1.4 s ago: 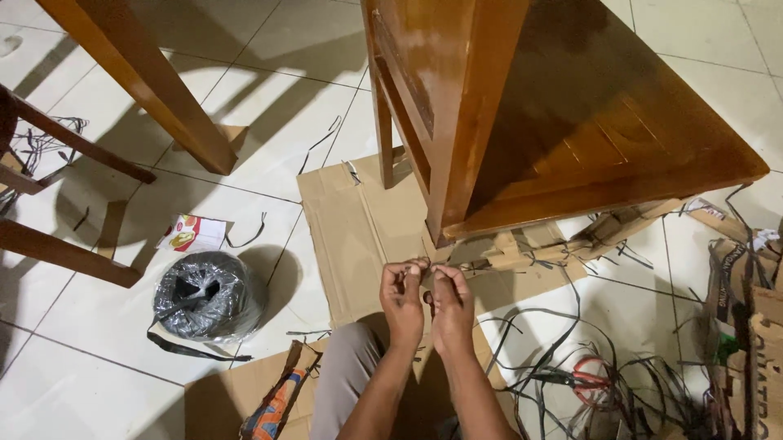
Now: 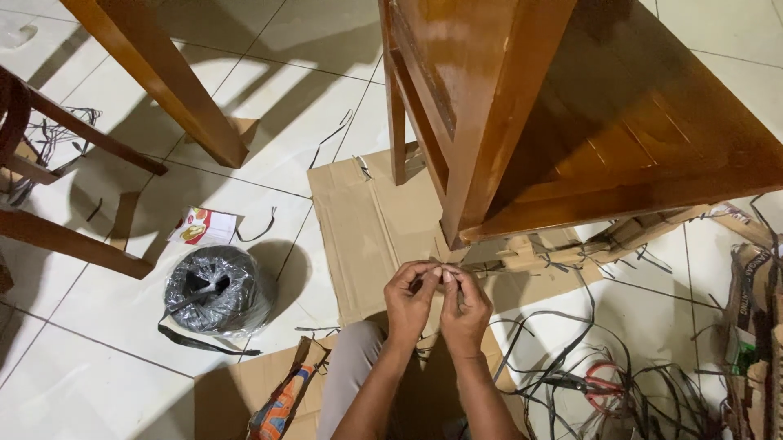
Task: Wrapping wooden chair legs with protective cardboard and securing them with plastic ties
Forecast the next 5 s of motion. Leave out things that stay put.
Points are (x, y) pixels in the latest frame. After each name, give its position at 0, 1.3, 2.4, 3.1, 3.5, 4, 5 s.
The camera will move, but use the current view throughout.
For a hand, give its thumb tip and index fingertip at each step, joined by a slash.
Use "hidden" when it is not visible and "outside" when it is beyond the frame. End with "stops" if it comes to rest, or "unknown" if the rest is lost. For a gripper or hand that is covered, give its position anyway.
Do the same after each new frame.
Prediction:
left hand: (438, 270)/(438, 268) (435, 267)/(439, 272) (436, 291)/(442, 274) (441, 307)/(444, 280) (439, 278)/(440, 268) (439, 273)/(441, 270) (435, 268)/(438, 266)
right hand: (448, 271)/(443, 269) (449, 273)/(452, 268) (449, 283)/(445, 272) (448, 272)/(445, 277) (451, 272)/(444, 274) (451, 273)/(446, 271) (459, 285)/(455, 284)

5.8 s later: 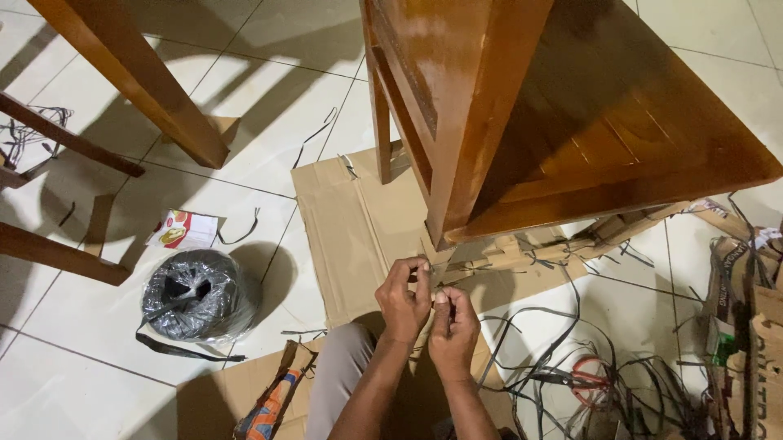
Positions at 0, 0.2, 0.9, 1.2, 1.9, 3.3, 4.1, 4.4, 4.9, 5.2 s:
left hand: (419, 266)/(425, 266) (419, 266)/(424, 263) (432, 272)/(435, 274) (432, 271)/(435, 275) (432, 274)/(434, 274) (442, 290)/(436, 245) (439, 288)/(423, 252) (353, 335)/(352, 315) (288, 396)/(291, 363) (287, 399)/(282, 362)
right hand: (443, 297)/(439, 298) (441, 297)/(439, 296) (439, 298)/(437, 297) (438, 298)/(437, 296) (437, 302)/(433, 291) (432, 295)/(447, 271) (432, 325)/(434, 315) (417, 336)/(410, 333) (402, 362)/(391, 336) (399, 354)/(392, 332)

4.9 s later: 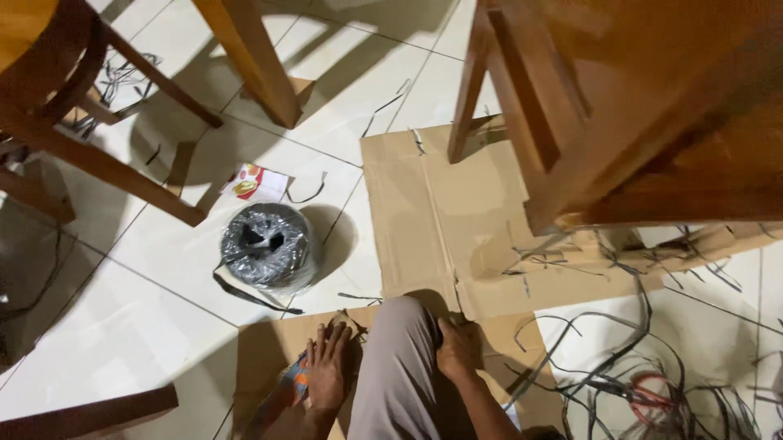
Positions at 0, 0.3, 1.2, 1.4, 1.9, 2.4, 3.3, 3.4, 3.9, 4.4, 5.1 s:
left hand: (339, 356)/(346, 326) (337, 358)/(338, 323) (362, 357)/(341, 328) (352, 354)/(340, 326) (352, 364)/(340, 334) (355, 313)/(351, 317) (573, 390)/(582, 388) (561, 389)/(575, 393) (612, 438)/outside outside (633, 429)/(646, 433)
right hand: (449, 343)/(441, 317) (446, 336)/(441, 313) (407, 289)/(401, 292) (405, 286)/(396, 291) (461, 316)/(453, 320) (504, 337)/(498, 338) (652, 401)/(645, 400) (646, 391)/(634, 384) outside outside outside

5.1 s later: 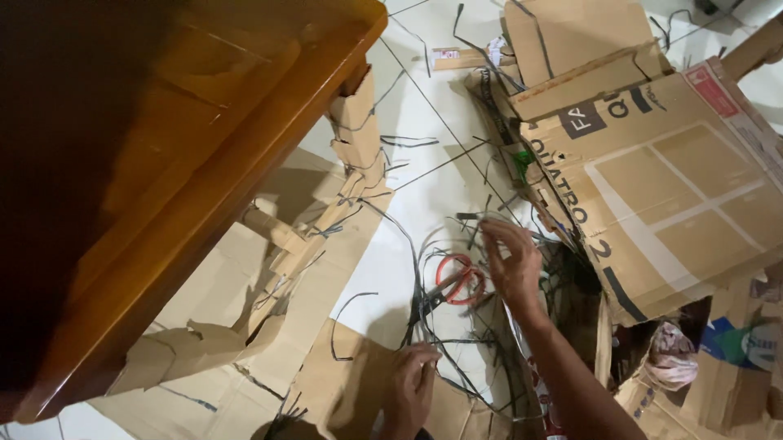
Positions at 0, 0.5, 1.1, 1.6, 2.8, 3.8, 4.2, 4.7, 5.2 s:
short black plastic tie: (471, 220) (383, 295) (316, 346) (274, 395) (213, 385) (227, 358) (216, 356) (209, 378) (228, 382)
left hand: (432, 361)/(439, 356) (406, 322)/(395, 300) (330, 347)/(349, 341) (269, 396)/(290, 383) (212, 384)/(178, 376) (235, 347)/(192, 320) (172, 363)/(182, 338) (202, 382)/(206, 372) (238, 379)/(236, 388)
right hand: (483, 232)/(482, 225) (429, 253)/(427, 249) (387, 315)/(382, 318) (377, 299)/(375, 296) (382, 284)/(370, 280) (219, 369)/(231, 347) (237, 363)/(240, 336) (246, 357)/(240, 340) (249, 393)/(248, 392)

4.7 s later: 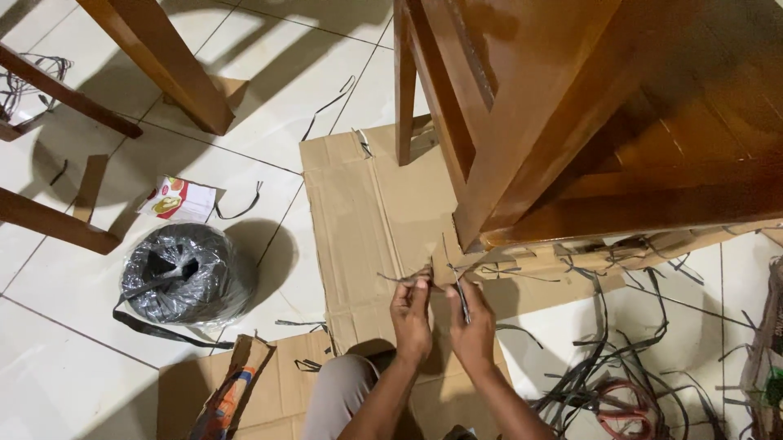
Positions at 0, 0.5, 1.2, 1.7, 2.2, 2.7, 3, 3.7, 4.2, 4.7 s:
short black plastic tie: (422, 282) (429, 298) (431, 291) (432, 297) (427, 286) (431, 283) (431, 282) (431, 288) (434, 280) (436, 282)
left hand: (423, 282)/(427, 278) (436, 302)/(429, 306) (432, 311)/(437, 314) (424, 319)/(427, 328) (395, 285)/(424, 285) (428, 283)/(428, 287) (426, 286)/(431, 292) (420, 286)/(422, 308) (415, 254)/(417, 272) (428, 238)/(426, 268)
right hand: (454, 295)/(456, 279) (438, 320)/(435, 318) (431, 296)/(431, 292) (441, 304)/(438, 292) (438, 300)/(430, 295) (440, 297)/(436, 295) (437, 294)/(432, 294) (440, 303)/(436, 298) (455, 297)/(457, 297) (450, 302)/(441, 299)

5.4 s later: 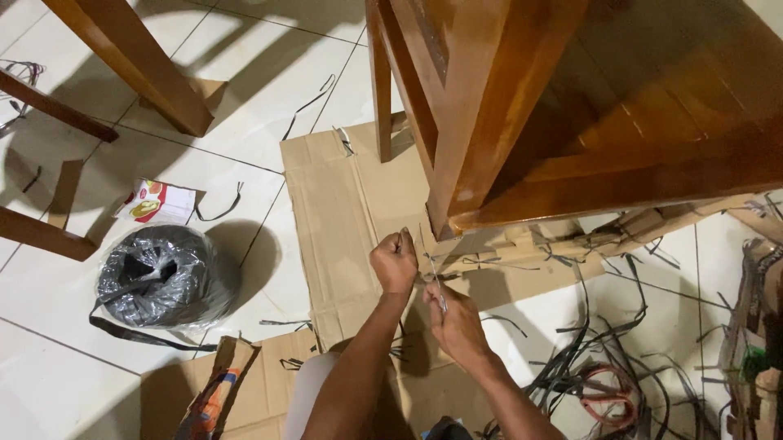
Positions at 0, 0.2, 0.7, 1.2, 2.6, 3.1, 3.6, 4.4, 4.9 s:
left hand: (403, 230)/(397, 258) (401, 232)/(396, 263) (408, 281)/(415, 290) (406, 298)/(413, 308) (409, 271)/(413, 283) (410, 276)/(411, 287) (413, 284)/(415, 277) (408, 272)/(412, 266) (412, 269)/(413, 269)
right hand: (438, 304)/(426, 297) (441, 302)/(430, 300) (435, 301)/(428, 291) (442, 297)/(432, 290) (423, 285)/(421, 281) (419, 291)/(415, 286) (424, 285)/(417, 282) (438, 294)/(438, 290) (430, 303)/(431, 300)

